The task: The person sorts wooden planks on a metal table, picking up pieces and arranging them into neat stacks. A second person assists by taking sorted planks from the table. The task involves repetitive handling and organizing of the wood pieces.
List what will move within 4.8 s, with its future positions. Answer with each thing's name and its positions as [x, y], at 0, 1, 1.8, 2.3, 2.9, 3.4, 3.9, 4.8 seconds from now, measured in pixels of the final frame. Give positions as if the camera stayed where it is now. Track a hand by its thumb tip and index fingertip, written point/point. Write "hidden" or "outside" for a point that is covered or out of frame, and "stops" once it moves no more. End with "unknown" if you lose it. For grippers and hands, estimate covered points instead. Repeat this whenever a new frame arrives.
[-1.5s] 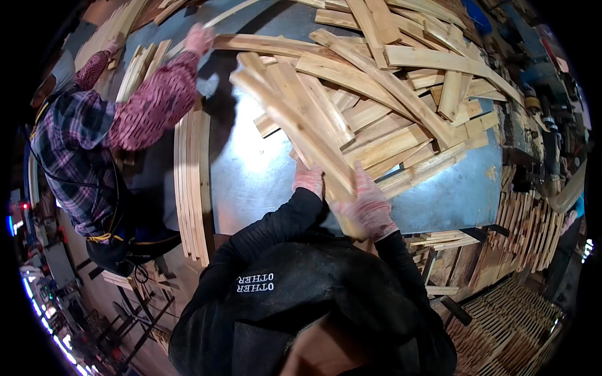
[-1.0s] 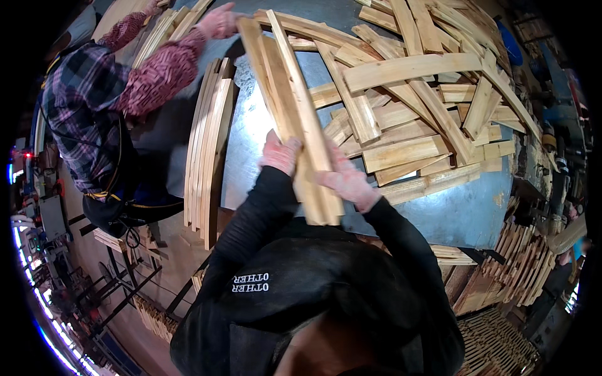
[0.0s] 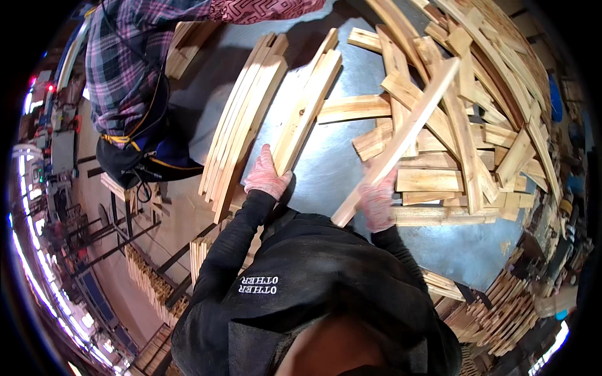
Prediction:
bunch of curved wooden planks: [305, 105] [283, 139] [267, 125] stops
pale curved plank: [400, 141] [303, 137] [282, 125] [282, 125] hidden hidden hidden hidden
pale curved plank: hidden hidden [428, 79] [358, 125] [247, 111] [331, 128] [329, 120] [290, 105]
pale curved plank: hidden hidden hidden [450, 118] [444, 127] [352, 134] [343, 116] [305, 104]
light wooden plank: hidden hidden hidden [350, 107] [312, 111] [312, 111] [295, 99] [279, 110]
left hand: [288, 174]/[261, 145] [264, 170]/[264, 170] [183, 167]/[180, 159] [262, 141]/[254, 121] [273, 120]/[250, 99] [315, 118]/[319, 118] [280, 154]/[268, 135] [280, 179]/[261, 153]
right hand: [364, 175]/[396, 152] [284, 174]/[306, 146] [349, 100]/[360, 69] [291, 167]/[283, 106] [447, 153]/[463, 119] [332, 152]/[361, 118] [322, 123]/[333, 102] [284, 166]/[293, 156]

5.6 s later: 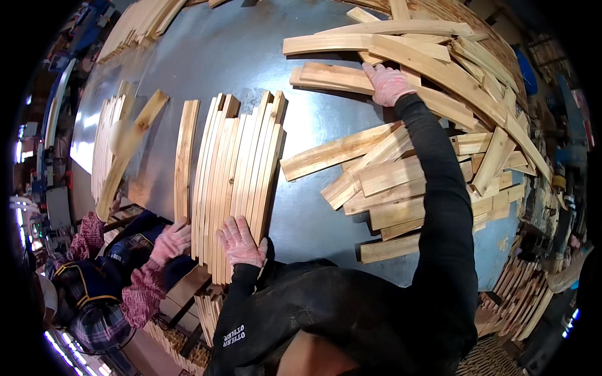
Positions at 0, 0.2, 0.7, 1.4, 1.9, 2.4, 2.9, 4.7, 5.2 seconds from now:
wide pinkish curved plank: [381, 85] [368, 116] [299, 163] [289, 177] [301, 167] [299, 159] [300, 155] [150, 123] [150, 123]
tan curved plank: hidden [374, 89] [341, 156] [321, 158] [313, 169] [311, 162] [324, 152] [155, 122] [155, 122]
smooth pale plank: hidden hidden hidden hidden [415, 169] [433, 145] [361, 153] [275, 141] [163, 78]
left hand: [264, 242]/[236, 219] [281, 230]/[255, 203] [303, 195]/[301, 187] [296, 234]/[295, 210] [303, 238]/[307, 222] [304, 229]/[293, 210] [314, 229]/[310, 202] [239, 199]/[248, 185] [181, 132]/[172, 129]
right hand: [374, 94]/[367, 64] [357, 95]/[351, 92] [332, 107]/[328, 125] [301, 110]/[318, 106] [389, 183]/[389, 140] [461, 29]/[424, 28] [367, 91]/[370, 92] [294, 184]/[281, 145] [301, 166]/[306, 140]

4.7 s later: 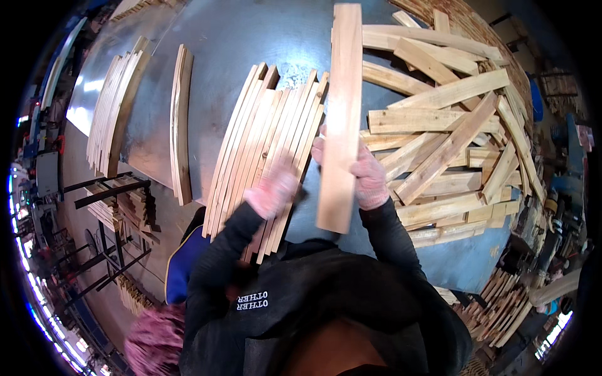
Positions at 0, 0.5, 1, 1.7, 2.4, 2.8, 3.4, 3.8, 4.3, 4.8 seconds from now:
smooth pale plank: [341, 118] [208, 27] hidden hidden hidden hidden hidden hidden hidden hidden
knotty wooden plank: hidden hidden hidden [425, 81] [344, 130] [332, 146] [325, 162] [304, 181] [321, 177] [225, 120]
light wooden plank: hidden hidden hidden [467, 92] [408, 127] [340, 139] hidden hidden hidden hidden
reddish wooden plank: hidden hidden hidden [470, 146] [470, 146] [458, 154] [344, 159] hidden hidden hidden
pale knotty plank: hidden hidden hidden hidden hidden [435, 126] [435, 127] [319, 152] [322, 142] [239, 140]
tan curved plank: hidden hidden hidden hidden hidden hidden hidden hidden [463, 83] [413, 78]
wide yellowish plank: hidden hidden hidden hidden [469, 105] [469, 105] [469, 105] [469, 105] [451, 94] [409, 114]
left hand: [275, 171]/[285, 157] [214, 89]/[202, 85] [254, 25]/[245, 16] [395, 101]/[390, 65] [338, 148]/[333, 146] [340, 155]/[317, 144] [324, 158]/[323, 153] [280, 142]/[292, 142] [325, 141]/[310, 135] [241, 159]/[212, 145]
right hand: [351, 164]/[337, 123] [342, 148]/[348, 124] [416, 146]/[449, 139] [425, 82]/[419, 70] [397, 105]/[404, 103] [438, 148]/[468, 150] [409, 137]/[417, 105] [285, 108]/[313, 93] [388, 103]/[428, 107] [418, 115]/[431, 81]

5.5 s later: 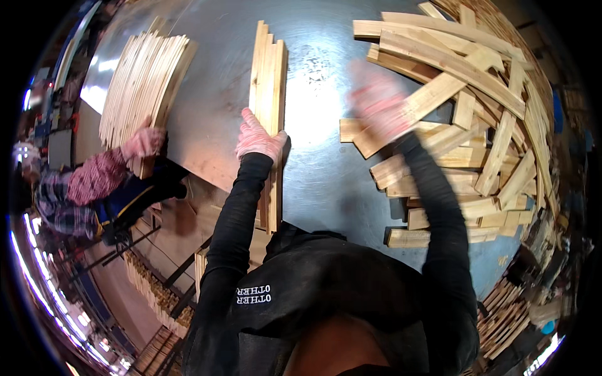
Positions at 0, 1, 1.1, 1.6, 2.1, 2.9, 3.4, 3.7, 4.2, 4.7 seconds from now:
knotty wooden plank: [258, 99] [247, 89] [245, 91] [239, 94] [239, 94] hidden hidden hidden hidden hidden
pale knotty plank: [273, 113] [266, 101] [264, 103] [263, 113] [263, 113] hidden hidden hidden hidden hidden
tan curved plank: [280, 113] [272, 104] hidden hidden hidden hidden hidden hidden hidden hidden
light curved plank: [451, 66] [279, 110] [276, 107] [252, 119] stops
wide yellowish plank: [428, 99] [428, 99] [428, 99] [396, 145] [365, 132] [336, 112] outside hidden hidden hidden
pair of tan curved planks: hidden hidden hidden [484, 67] [460, 54] [482, 65] [416, 61] [416, 88] [330, 98] [314, 106]
tan wooden plank: hidden hidden hidden hidden hidden hidden hidden [374, 5] [374, 5] [323, 15]
left hand: [283, 134]/[241, 111] [271, 167]/[228, 138] [266, 164]/[227, 140] [321, 170]/[311, 135] [292, 178]/[332, 194] [292, 205]/[287, 188] [176, 3]/[163, 7] [332, 83]/[336, 89] [342, 139]/[347, 137] [323, 162]/[315, 152]
right hand: [353, 98]/[355, 82] [277, 129]/[285, 115] [322, 109]/[325, 87] [383, 145]/[370, 122] [458, 101]/[475, 72] [466, 129]/[491, 120] [447, 139]/[464, 113] [416, 156]/[412, 138] [350, 164]/[354, 136] [351, 40]/[367, 22]

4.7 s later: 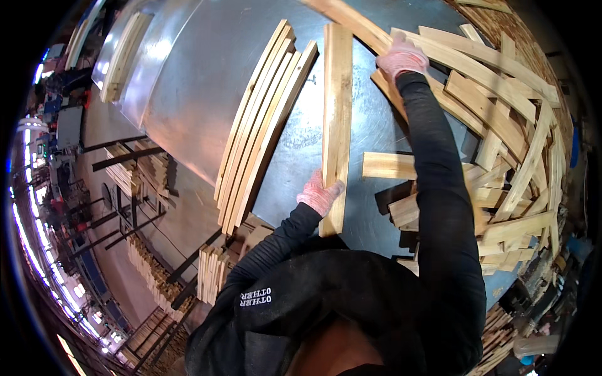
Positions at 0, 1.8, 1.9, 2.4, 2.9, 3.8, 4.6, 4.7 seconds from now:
pair of tan curved planks: [337, 127] [392, 160] [379, 155] [352, 158] [362, 153] [353, 144] [341, 131] [334, 129]
orange-brown plank: [426, 160] [426, 160] [426, 160] [421, 139] [355, 176] [345, 160] [347, 134] [341, 133]
pale curved plank: hidden [520, 225] [520, 225] [520, 225] [520, 225] [400, 215] [400, 212] [390, 210]
pale knotty plank: hidden hidden hidden [510, 147] [486, 136] [424, 129] [364, 143] [358, 141]
yellowish knotty plank: hidden hidden hidden [555, 227] [555, 227] [555, 227] [429, 106] [420, 103]
left hand: [340, 184]/[331, 171] outside [360, 73]/[350, 57] [348, 159]/[342, 151] [362, 168]/[356, 160] [364, 166]/[352, 154] [359, 176]/[321, 138] [355, 174]/[314, 137]
right hand: [383, 55]/[402, 37] [377, 202]/[370, 183] [362, 197]/[370, 174] [410, 151]/[436, 131] [460, 149]/[484, 147] [404, 166]/[435, 145] [387, 110]/[390, 105] [383, 110]/[385, 107]

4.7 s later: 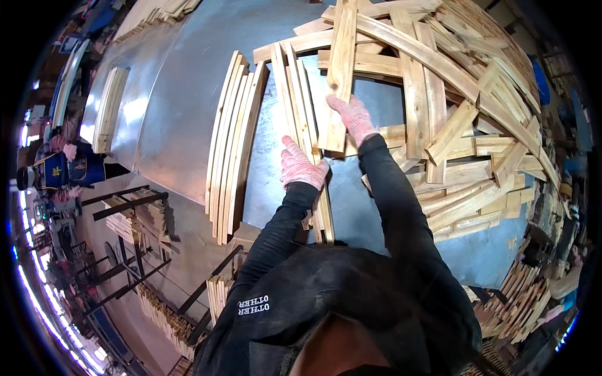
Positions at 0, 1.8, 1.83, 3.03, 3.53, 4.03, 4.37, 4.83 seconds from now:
light wooden plank: hidden [341, 130] [339, 129] [345, 128] [285, 113] [235, 140] [237, 142] [209, 145]
pinkish knotty plank: hidden [365, 115] [352, 126] hidden hidden hidden hidden hidden
wide reddish-streaked plank: hidden hidden hidden [337, 133] [277, 164] [252, 141] [257, 143] [226, 146]
plank with dark curved knot: hidden hidden hidden hidden hidden [361, 80] [323, 147] [319, 139]
left hand: [323, 162]/[278, 138] [336, 154]/[336, 151] [339, 153]/[340, 152] [327, 157]/[337, 157] [273, 162]/[275, 157] [264, 180]/[226, 166] [267, 180]/[229, 168] [231, 192]/[199, 178]
right hand: [330, 100]/[334, 99] [364, 155]/[372, 137] [361, 159]/[371, 141] [360, 185]/[377, 157] [406, 165]/[386, 144] [385, 15]/[332, 19] [330, 153]/[327, 146] [331, 162]/[330, 145]

